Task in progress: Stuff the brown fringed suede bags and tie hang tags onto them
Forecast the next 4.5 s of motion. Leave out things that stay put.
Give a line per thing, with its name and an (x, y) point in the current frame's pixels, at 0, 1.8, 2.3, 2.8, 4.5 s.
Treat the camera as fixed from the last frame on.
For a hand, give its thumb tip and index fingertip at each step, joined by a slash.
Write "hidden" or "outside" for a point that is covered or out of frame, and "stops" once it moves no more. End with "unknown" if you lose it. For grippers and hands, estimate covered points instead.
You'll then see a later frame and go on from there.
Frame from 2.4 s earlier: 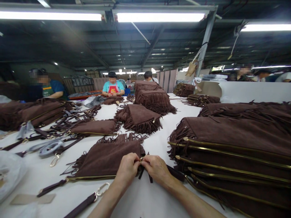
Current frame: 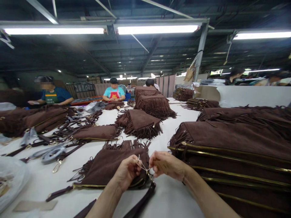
right hand: (153, 154)/(150, 163) (159, 155)/(151, 151) unknown

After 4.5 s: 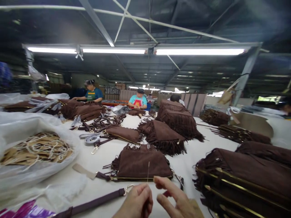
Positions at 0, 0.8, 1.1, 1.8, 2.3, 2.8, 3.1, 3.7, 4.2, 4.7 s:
brown fringed suede bag with wristlet: (142, 163) (142, 163) (142, 163) (144, 164) (141, 160) (137, 160) (136, 160) stops
thin plastic loop fastener: (148, 173) (160, 174) (160, 181) (162, 174) (155, 158) hidden hidden hidden hidden hidden
left hand: (154, 185)/(151, 200) (164, 190)/(163, 199) (165, 190)/(165, 202) (138, 156)/(137, 162) (144, 161)/(147, 165) (155, 162)/(161, 162) (157, 163)/(162, 161) stops

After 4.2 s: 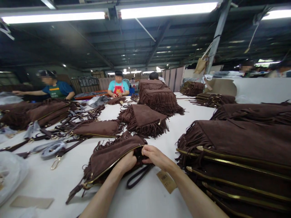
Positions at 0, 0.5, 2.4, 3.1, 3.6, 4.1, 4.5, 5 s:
brown fringed suede bag with wristlet: (114, 156) (113, 156) (107, 162) (110, 164) (112, 166) (106, 168) (103, 169) (102, 168)
coiled strap wrapped in plastic: (53, 150) (53, 150) (53, 150) (47, 154) (91, 162) (121, 189) (122, 192) (119, 197)
thin plastic loop fastener: hidden hidden hidden hidden (132, 155) (133, 152) (133, 149) (134, 146)
right hand: (141, 152)/(143, 155) (143, 155)/(142, 159) (135, 158)/(134, 163) unknown

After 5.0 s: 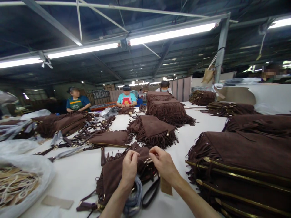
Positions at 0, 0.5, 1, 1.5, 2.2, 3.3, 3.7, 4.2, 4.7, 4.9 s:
thin plastic loop fastener: (144, 155) (149, 161) (149, 163) (151, 158) (154, 162) (150, 159) (145, 162) stops
left hand: (138, 153)/(139, 157) (150, 160)/(147, 167) (147, 160)/(147, 166) (144, 158)/(143, 165) (150, 164)/(148, 170) (145, 159)/(143, 165) (146, 159)/(144, 165) (144, 158)/(143, 160) (144, 161)/(143, 167) (144, 161)/(144, 168)
right hand: (149, 154)/(149, 157) (149, 150)/(150, 154) (152, 164)/(150, 158) (161, 155)/(157, 153) (160, 152)/(158, 155) (159, 158)/(154, 158) (146, 156)/(147, 154) (147, 159)/(146, 159) (147, 161)/(145, 161) (146, 162)/(144, 162)

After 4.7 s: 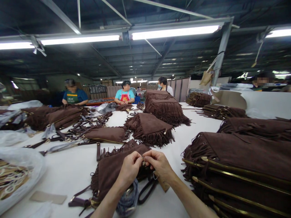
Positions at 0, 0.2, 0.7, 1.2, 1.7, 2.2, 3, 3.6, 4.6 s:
brown fringed suede bag with wristlet: (112, 167) (112, 167) (112, 167) (112, 167) (112, 167) (112, 167) (123, 167) (132, 167) (115, 183)
coiled strap wrapped in plastic: (127, 199) (127, 199) (127, 199) (127, 199) (127, 199) (127, 199) (141, 176) (125, 185) hidden
left hand: (142, 158)/(141, 163) (142, 158)/(142, 164) (141, 159)/(142, 164) (140, 160)/(140, 165) (140, 161)/(139, 167) (140, 160)/(142, 163) (117, 193)/(120, 183) (119, 165)/(121, 170) (96, 184)/(101, 188)
right hand: (144, 158)/(142, 158) (144, 158)/(142, 159) (144, 159)/(142, 161) (142, 160)/(140, 159) (142, 159)/(144, 163) (145, 157)/(143, 161) (149, 184)/(148, 188) (130, 199)/(130, 195) unknown

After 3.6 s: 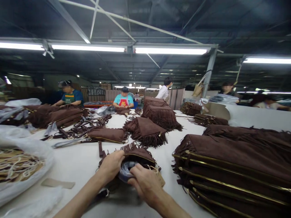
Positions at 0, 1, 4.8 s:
brown fringed suede bag with wristlet: (132, 159) (119, 169) hidden
left hand: (122, 156)/(123, 161) (106, 167)/(109, 171) (95, 146)/(101, 141)

